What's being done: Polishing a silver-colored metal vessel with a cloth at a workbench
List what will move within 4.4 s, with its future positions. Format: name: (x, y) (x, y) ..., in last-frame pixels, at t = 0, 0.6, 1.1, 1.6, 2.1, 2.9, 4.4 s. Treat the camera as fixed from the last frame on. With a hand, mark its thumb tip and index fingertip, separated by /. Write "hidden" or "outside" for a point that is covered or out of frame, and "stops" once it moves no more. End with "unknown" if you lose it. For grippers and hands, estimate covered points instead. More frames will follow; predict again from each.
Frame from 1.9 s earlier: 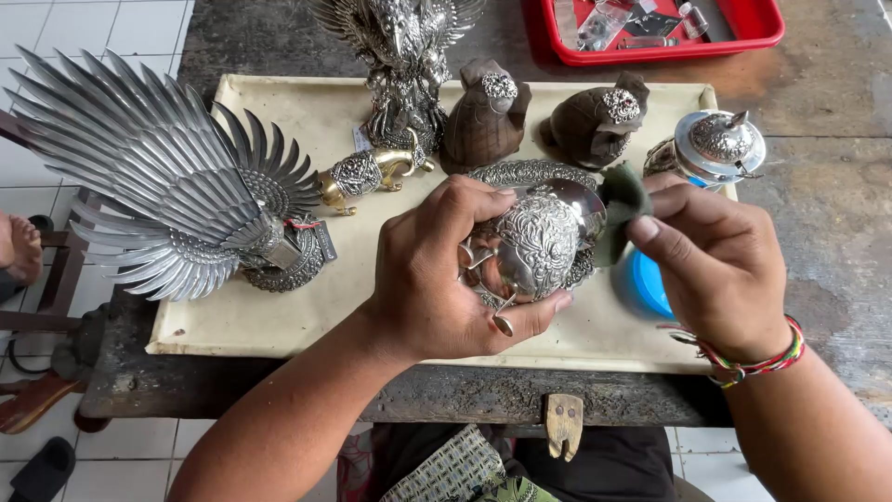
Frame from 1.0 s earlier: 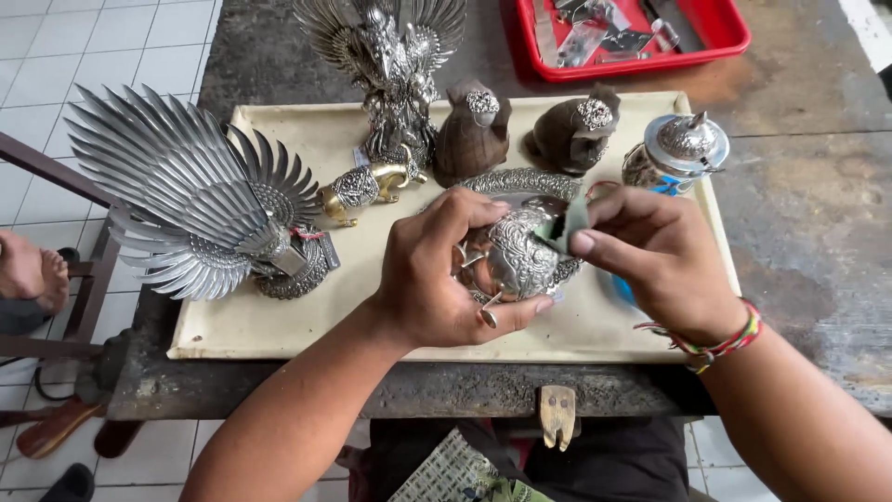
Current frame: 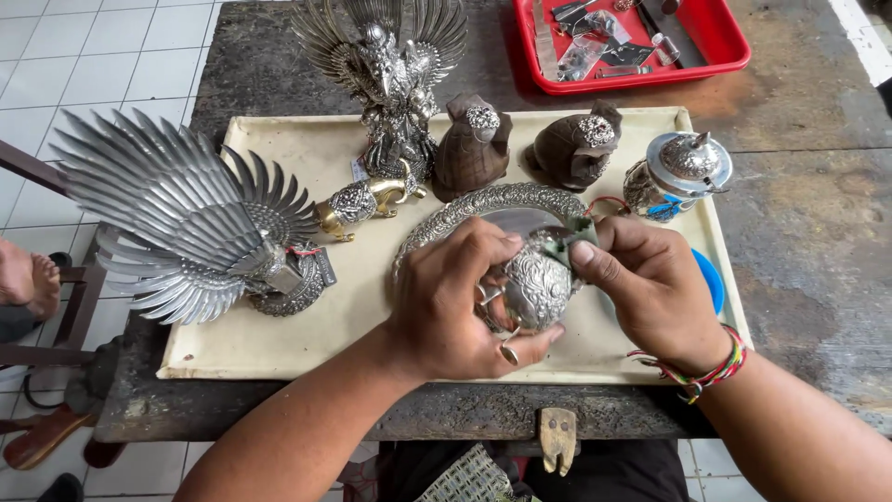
small engraved silver jug with handle: (535, 284) (534, 280) (554, 246) (569, 257) (530, 242) (536, 272) (509, 244)
green polishing cloth: (571, 241) (573, 243) (593, 184) (611, 220) (574, 202) (577, 230) (574, 245)
left hand: (558, 328)/(512, 250) (556, 327)/(508, 236) (578, 298)/(517, 207) (588, 310)/(531, 218) (553, 291)/(495, 207) (562, 318)/(499, 233) (526, 289)/(476, 224)
right hand: (575, 249)/(594, 280) (580, 251)/(580, 281) (601, 191)/(616, 245) (615, 233)/(602, 256) (576, 216)/(558, 242) (591, 237)/(597, 280) (565, 264)/(546, 278)

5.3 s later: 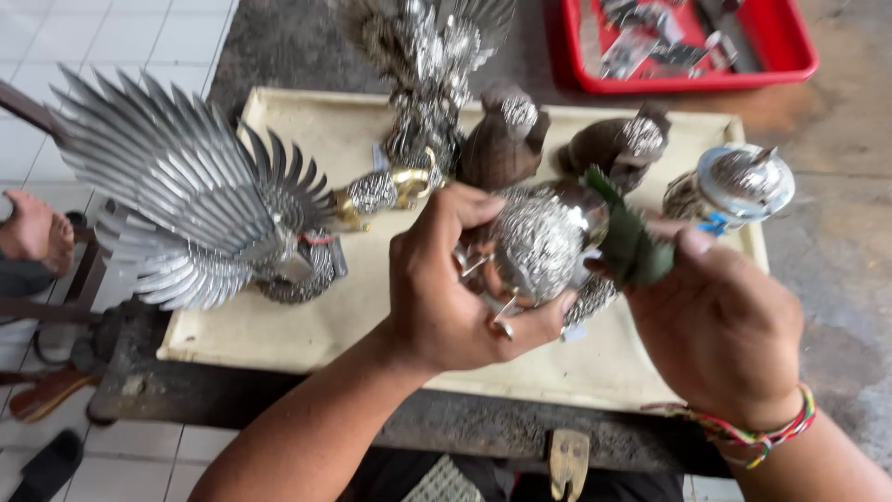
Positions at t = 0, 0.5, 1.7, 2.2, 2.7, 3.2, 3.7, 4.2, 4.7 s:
small engraved silver jug with handle: (538, 245) (582, 293) (560, 261) (547, 269) (560, 288) (563, 272) (555, 286) (548, 284) (522, 250)
green polishing cloth: (630, 238) (628, 259) (629, 257) (616, 269) (604, 303) (617, 305) (606, 303) (594, 311) (591, 281)
left hand: (564, 297)/(490, 218) (596, 351)/(560, 269) (595, 321)/(560, 201) (582, 295)/(553, 210) (590, 310)/(588, 233) (578, 320)/(571, 208) (594, 341)/(578, 231) (581, 337)/(563, 233) (561, 300)/(532, 204)
right hand: (692, 237)/(619, 226) (633, 272)/(643, 259) (622, 267)/(632, 262) (606, 276)/(606, 266) (612, 276)/(615, 298) (627, 280)/(621, 292) (612, 269)/(614, 290) (593, 291)/(618, 308) (633, 286)/(605, 240)

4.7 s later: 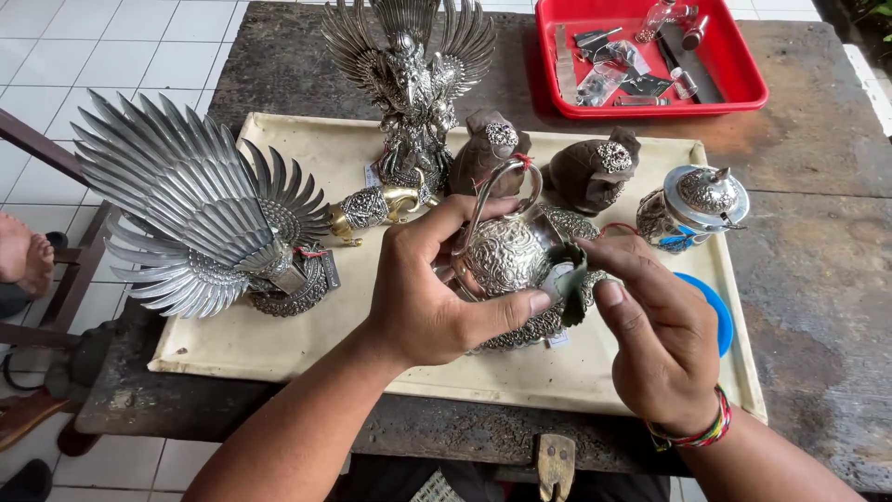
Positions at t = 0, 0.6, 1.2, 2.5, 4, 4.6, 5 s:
small engraved silver jug with handle: (505, 255) (529, 285) (541, 312) (537, 294) (536, 294) (539, 298) (556, 316)
green polishing cloth: (569, 284) (576, 279) (580, 314) (575, 303) (586, 279) (590, 292) (610, 283)
left hand: (541, 300)/(514, 214) (559, 327)/(538, 240) (563, 343)/(553, 284) (571, 328)/(545, 267) (566, 327)/(548, 244) (558, 327)/(545, 260) (588, 345)/(564, 274)
right hand: (606, 288)/(581, 247) (579, 282)/(592, 294) (574, 278)/(616, 319) (580, 276)/(582, 283) (585, 276)/(593, 304) (589, 277)/(586, 304) (593, 281)/(631, 325)

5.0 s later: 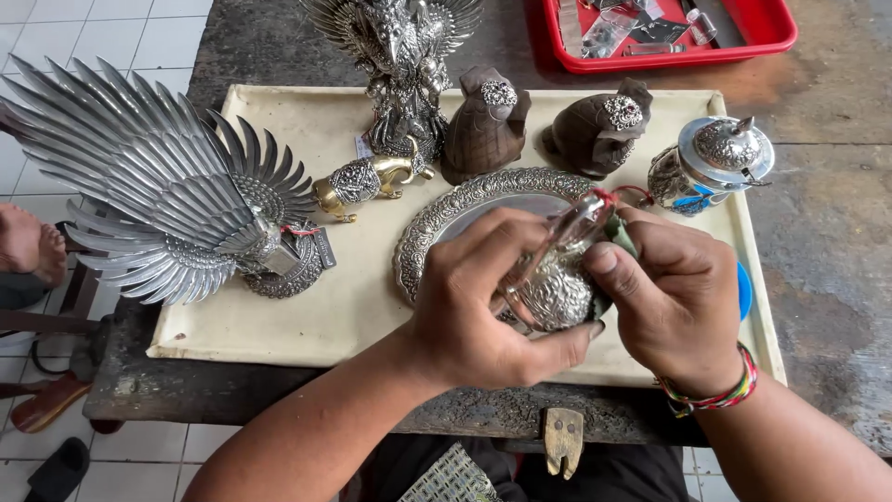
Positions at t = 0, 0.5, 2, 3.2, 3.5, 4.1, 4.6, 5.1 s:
small engraved silver jug with handle: (553, 290) (532, 271) (529, 254) (501, 229) (506, 236) (519, 252) (513, 245) (520, 247)
green polishing cloth: (613, 251) (589, 256) (588, 256) (584, 251) (559, 258) (570, 262) (573, 242) (581, 260)
left hand: (590, 320)/(561, 244) (575, 310)/(541, 219) (560, 302)/(533, 207) (531, 279)/(501, 188) (538, 286)/(511, 194) (551, 304)/(531, 205) (539, 291)/(527, 208) (546, 299)/(530, 207)
right hand: (594, 250)/(637, 296) (591, 270)/(619, 282) (581, 268)/(592, 269) (598, 249)/(573, 236) (570, 255)/(571, 247) (573, 258)/(578, 262) (571, 262)/(569, 273) (604, 250)/(563, 266)

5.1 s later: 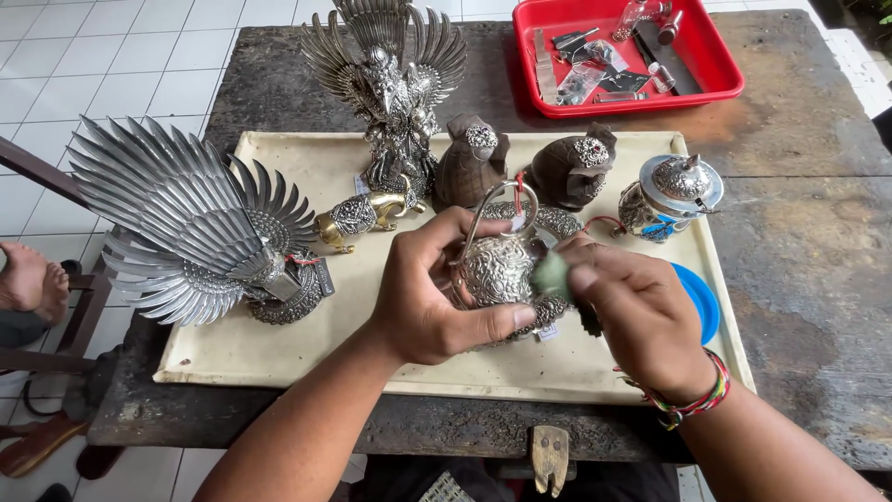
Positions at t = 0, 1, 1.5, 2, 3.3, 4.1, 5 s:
small engraved silver jug with handle: (500, 271) (512, 288) (496, 272) (500, 267) (498, 273) (506, 274) (517, 289)
green polishing cloth: (556, 282) (577, 300) (552, 285) (555, 266) (547, 267) (554, 271) (576, 268)
left hand: (524, 316)/(509, 235) (530, 340)/(528, 247) (516, 315)/(512, 233) (525, 313)/(516, 232) (533, 312)/(494, 246) (535, 320)/(490, 253) (546, 331)/(500, 259)
right hand: (575, 272)/(541, 288) (585, 300)/(592, 332) (550, 298)/(559, 296) (570, 275)/(540, 283) (549, 274)/(552, 267) (555, 273)/(555, 300) (553, 288)/(580, 311)

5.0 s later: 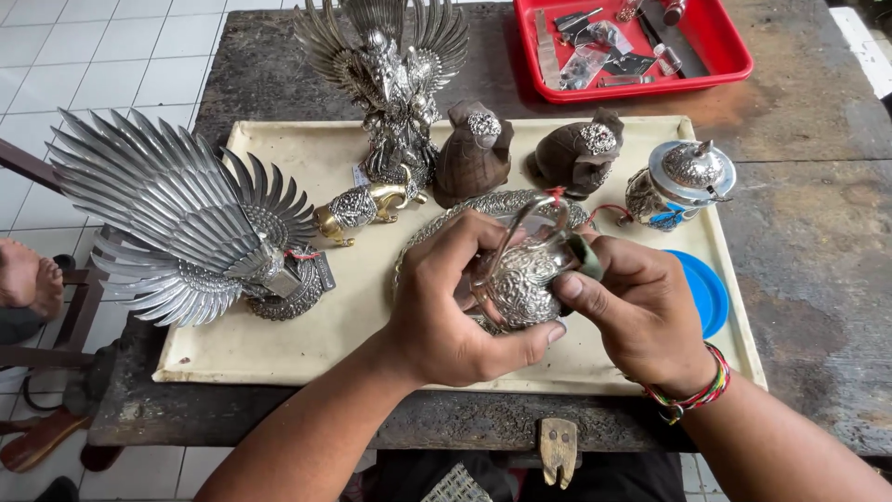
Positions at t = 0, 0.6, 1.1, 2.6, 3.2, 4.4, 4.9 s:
small engraved silver jug with handle: (524, 284) (496, 255) (512, 278) (497, 264) (511, 277) (527, 269) (507, 259)
green polishing cloth: (584, 261) (558, 263) (565, 273) (565, 254) (554, 284) (574, 258) (575, 274)
left hand: (554, 327)/(506, 253) (531, 299)/(486, 219) (542, 318)/(503, 249) (522, 313)/(484, 234) (540, 322)/(499, 254) (552, 325)/(538, 225) (526, 305)/(511, 225)
right hand: (560, 281)/(588, 305) (581, 265)/(551, 248) (556, 264)/(587, 287) (610, 274)/(573, 258) (554, 285)/(559, 281) (572, 270)/(576, 279) (578, 280)/(555, 269)

